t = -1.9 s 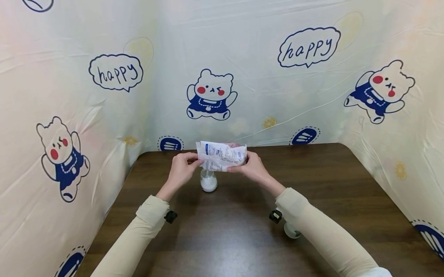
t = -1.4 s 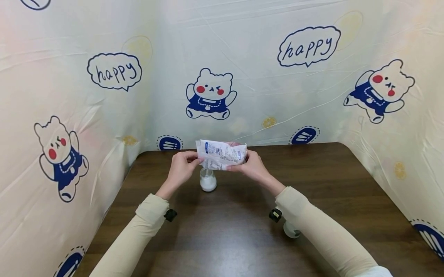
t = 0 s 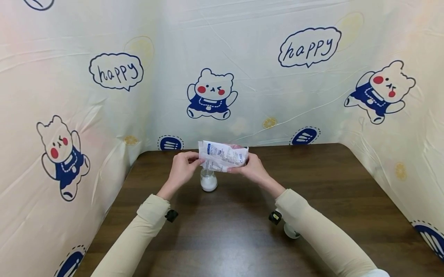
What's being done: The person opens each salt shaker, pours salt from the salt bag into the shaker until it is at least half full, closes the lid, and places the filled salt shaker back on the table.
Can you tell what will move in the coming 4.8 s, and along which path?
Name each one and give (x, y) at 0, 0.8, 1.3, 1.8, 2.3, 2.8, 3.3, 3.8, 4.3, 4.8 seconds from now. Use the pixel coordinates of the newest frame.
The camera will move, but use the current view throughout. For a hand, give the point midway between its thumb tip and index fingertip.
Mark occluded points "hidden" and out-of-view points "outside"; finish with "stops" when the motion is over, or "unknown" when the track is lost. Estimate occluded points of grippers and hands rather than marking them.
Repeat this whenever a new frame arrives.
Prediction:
white salt bag with blue print: (223, 157) (226, 159) (227, 160) (228, 161) (230, 163) (232, 164) (234, 166) (234, 172) (235, 177) (238, 180)
left hand: (197, 159) (200, 157) (202, 155) (204, 153) (209, 151) (212, 149) (215, 150) (220, 153) (222, 157) (227, 161)
right hand: (224, 165) (224, 165) (225, 166) (226, 168) (227, 170) (229, 175) (231, 179) (231, 184) (232, 183) (233, 177)

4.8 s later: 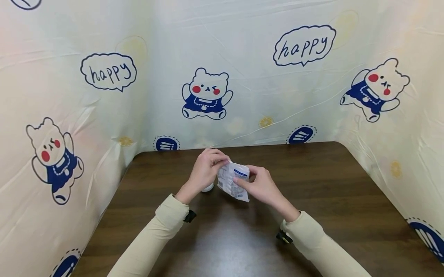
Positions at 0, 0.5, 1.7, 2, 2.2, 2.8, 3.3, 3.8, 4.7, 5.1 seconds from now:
white salt bag with blue print: (233, 181) (235, 186) (239, 186) (239, 186) (240, 186) (241, 186) (245, 185) (250, 183) (261, 178) (265, 176)
left hand: (222, 162) (230, 166) (228, 190) (229, 191) (228, 192) (229, 192) (232, 191) (237, 190) (246, 185) (250, 182)
right hand: (228, 177) (230, 178) (239, 180) (238, 181) (238, 182) (241, 182) (245, 182) (251, 180) (263, 176) (268, 174)

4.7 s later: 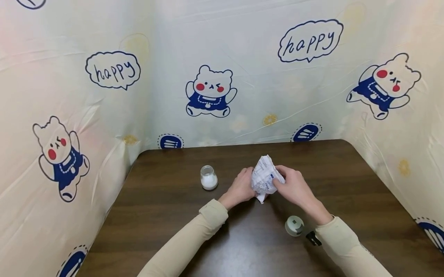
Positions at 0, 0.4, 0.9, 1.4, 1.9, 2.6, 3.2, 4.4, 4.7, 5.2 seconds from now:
white salt bag with blue print: (265, 177) (269, 175) (276, 172) (281, 169) (282, 169) (284, 168) (285, 168) stops
left hand: (250, 184) (254, 180) (261, 178) (265, 176) (268, 175) (268, 174) stops
right hand: (267, 174) (272, 172) (279, 170) (286, 167) (288, 164) (290, 165) (294, 167) stops

